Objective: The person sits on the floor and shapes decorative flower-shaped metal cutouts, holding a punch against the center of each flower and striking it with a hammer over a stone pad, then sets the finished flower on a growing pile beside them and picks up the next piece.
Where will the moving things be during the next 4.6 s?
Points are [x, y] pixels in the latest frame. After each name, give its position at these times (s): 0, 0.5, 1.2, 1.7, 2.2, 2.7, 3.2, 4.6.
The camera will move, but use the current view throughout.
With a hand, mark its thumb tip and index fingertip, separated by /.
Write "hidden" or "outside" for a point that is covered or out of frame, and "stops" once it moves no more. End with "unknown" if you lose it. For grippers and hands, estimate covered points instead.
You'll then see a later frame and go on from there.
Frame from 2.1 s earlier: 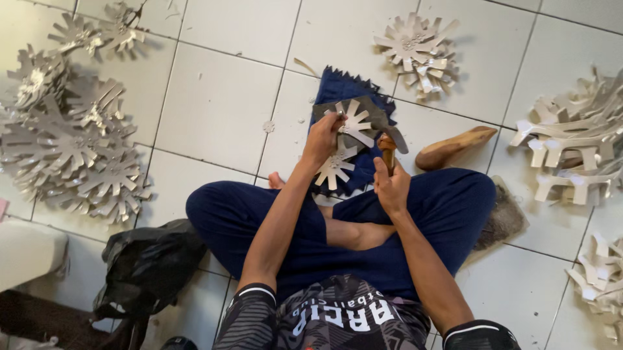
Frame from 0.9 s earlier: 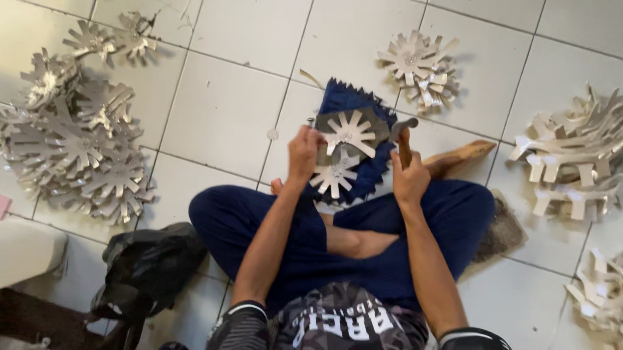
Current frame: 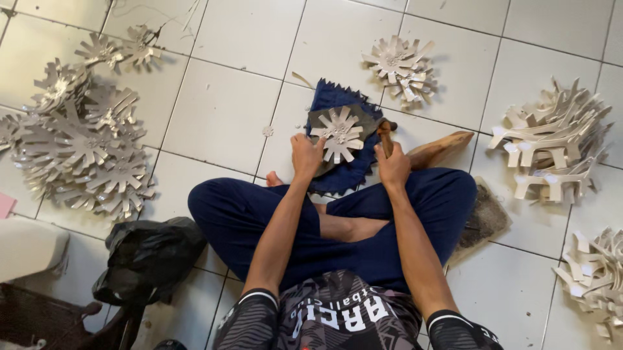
wooden-handled hammer: [386, 137] [391, 135] [394, 130] [390, 122] [386, 118] stops
small metal punch: hidden hidden hidden [201, 167] hidden hidden hidden [236, 100]
flower-shaped cutout: [340, 139] [344, 142] [395, 45] stops
bunch of flower-shaped cutouts: [112, 175] [112, 175] [112, 175] [112, 175] [91, 162] [163, 120] [176, 96] [182, 109]
left hand: [327, 135]/[308, 134] [347, 137]/[333, 132] [350, 110]/[337, 102] [216, 158]/[208, 163] [82, 148]/[44, 165] [167, 130]/[138, 130] [158, 94]/[124, 95] [260, 99]/[250, 104]
right hand: [375, 143]/[388, 140] [388, 134]/[396, 136] [394, 130]/[407, 123] [368, 141]/[387, 123] [264, 144]/[262, 127] [249, 136]/[250, 120] [251, 135]/[252, 120] [370, 134]/[370, 131]

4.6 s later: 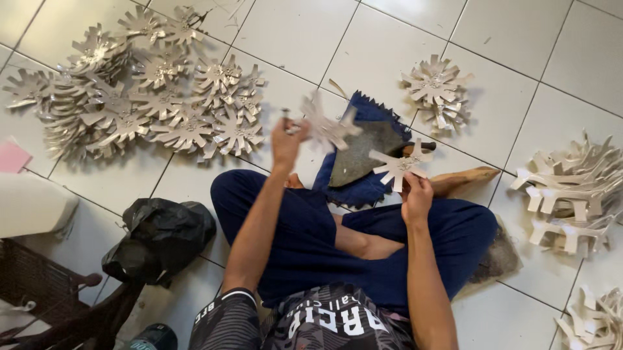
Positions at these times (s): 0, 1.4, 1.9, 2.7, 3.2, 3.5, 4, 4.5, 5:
wooden-handled hammer: [417, 149] [417, 149] [413, 153] [408, 144] [393, 170] [384, 161] [387, 171] [436, 224] [385, 189]
small metal punch: [286, 117] hidden [325, 147] [322, 144] [351, 157] [346, 156] [352, 161] [357, 159] [350, 154]
flower-shaped cutout: [401, 165] [374, 144] stops
flower-shaped cutout: [326, 124] [345, 164] stops
left hand: [309, 120]/[298, 122] [344, 158]/[330, 156] [339, 154]/[326, 152] [335, 146]/[325, 150] [354, 163]/[355, 157] [347, 162]/[349, 157] [354, 167]/[356, 162] [350, 166]/[359, 158] [348, 160]/[354, 153]
right hand: [406, 170]/[405, 167] [384, 136]/[399, 115] [414, 148]/[427, 148] [400, 142]/[413, 141] [390, 176]/[393, 178] [380, 167]/[386, 167] [385, 175]/[391, 176] [419, 227]/[405, 221] [384, 197]/[385, 205]

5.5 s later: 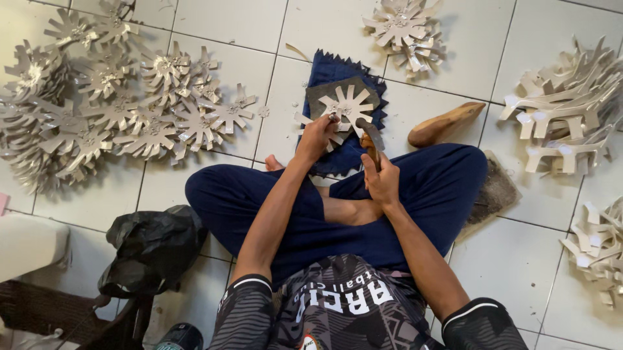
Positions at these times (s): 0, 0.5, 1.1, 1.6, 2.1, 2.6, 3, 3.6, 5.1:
wooden-handled hammer: [371, 146] [377, 138] [380, 138] [368, 136] [437, 131] [388, 118] [384, 116] [370, 124] [405, 105]
small metal punch: [334, 119] [336, 118] [332, 105] [332, 94] [332, 91] [331, 85] [345, 95] [350, 95] hidden
flower-shaped cutout: [347, 107] [347, 107] [347, 107] [347, 107] [347, 107] [347, 107] [347, 107] [347, 107] [363, 98]
flower-shaped cutout: [326, 131] [326, 131] [326, 131] [326, 131] [326, 131] [326, 131] [326, 131] [326, 131] [357, 104]
left hand: [336, 123]/[337, 119] [332, 127]/[339, 115] [331, 109]/[334, 106] [334, 97]/[334, 93] [329, 99]/[334, 89] [332, 94]/[335, 87] [346, 100]/[347, 96] [346, 104]/[353, 93] [363, 104]/[350, 101]
right hand: [363, 155]/[364, 163] [371, 150]/[372, 166] [372, 149]/[372, 164] [362, 142]/[361, 147] [403, 136]/[393, 122] [380, 123]/[378, 135] [379, 119]/[376, 131] [368, 126]/[375, 136] [404, 103]/[408, 119]

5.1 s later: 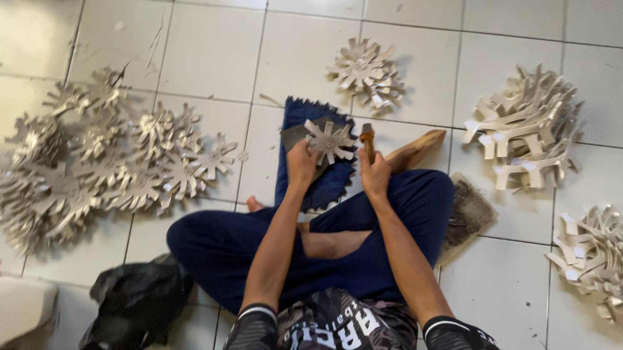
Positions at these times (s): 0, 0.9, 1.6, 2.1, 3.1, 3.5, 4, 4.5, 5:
wooden-handled hammer: [368, 142] [361, 135] [355, 131] stops
small metal punch: hidden hidden hidden [226, 138] hidden hidden hidden [230, 199] hidden
flower-shaped cutout: [329, 143] [353, 56] stops
left hand: [324, 147]/[312, 145] [234, 162]/[217, 159] [154, 140]/[145, 139] [226, 144]/[222, 146] [493, 326]/[523, 334] [436, 243]/[451, 237] [247, 210]/[248, 205] [235, 201]/[242, 207] [146, 129]/[120, 123]
right hand: [359, 143]/[366, 156] [342, 146]/[358, 138] [175, 161]/[180, 143] [267, 171]/[275, 165] [522, 346]/[525, 347] [457, 247]/[464, 243] [268, 231]/[266, 212] [269, 231]/[270, 223] [271, 200]/[272, 196]

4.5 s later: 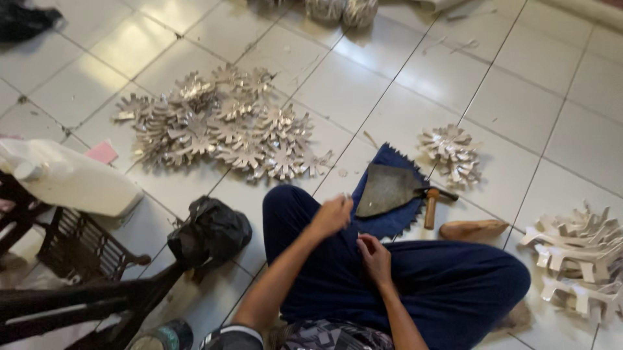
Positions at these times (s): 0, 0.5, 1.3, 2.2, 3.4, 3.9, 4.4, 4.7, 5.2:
small metal punch: [346, 198] hidden hidden hidden hidden [360, 184] [358, 187] [361, 191] [361, 194]
flower-shaped cutout: hidden hidden [279, 93] [421, 197] [412, 182] [410, 182] stops
flower-shaped cutout: hidden hidden [281, 80] [395, 187] [392, 179] [392, 180] [395, 184] stops
left hand: [351, 201]/[349, 209] [301, 128]/[287, 117] [283, 101]/[282, 98] [390, 204]/[388, 195] [376, 199]/[375, 188] [371, 189]/[364, 183] [367, 192]/[361, 188] [369, 197]/[363, 195] [368, 198]/[363, 196]
right hand: [358, 238]/[359, 233] [359, 219]/[358, 217] [360, 212]/[360, 213] [423, 205]/[424, 207] [414, 188]/[430, 171] [417, 192]/[430, 183] [404, 198]/[409, 188] [412, 192]/[412, 183] [404, 199]/[406, 187]

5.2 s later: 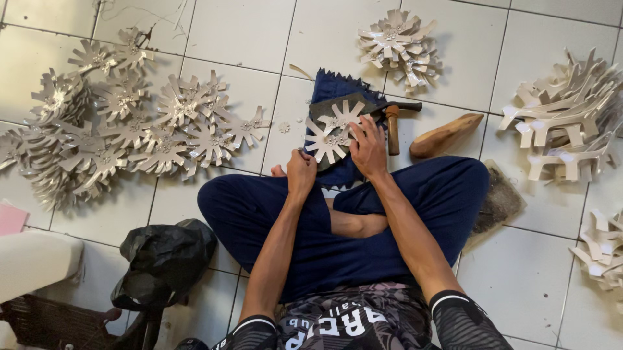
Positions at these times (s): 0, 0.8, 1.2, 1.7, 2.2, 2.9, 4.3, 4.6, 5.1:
wooden-handled hammer: [393, 122] [402, 118] [387, 128] [382, 119] [390, 118] [383, 143] [376, 148] [354, 157] [379, 162]
small metal punch: [302, 152] [316, 128] [296, 136] [301, 138] [298, 137] [327, 130] [329, 133] [330, 133] [339, 125]
left hand: [312, 153]/[305, 153] [319, 131]/[319, 125] [303, 136]/[303, 134] [309, 138]/[309, 136] [307, 137]/[305, 133] [330, 135]/[331, 131] [329, 139]/[331, 130] [330, 139]/[333, 131] [341, 130]/[343, 127]
right hand: [354, 139]/[350, 122] [383, 123]/[395, 120] [364, 140]/[378, 140] [365, 129]/[376, 126] [373, 124]/[380, 126] [368, 149]/[375, 152] [357, 165]/[360, 162] [345, 171]/[353, 169] [370, 167]/[373, 177]

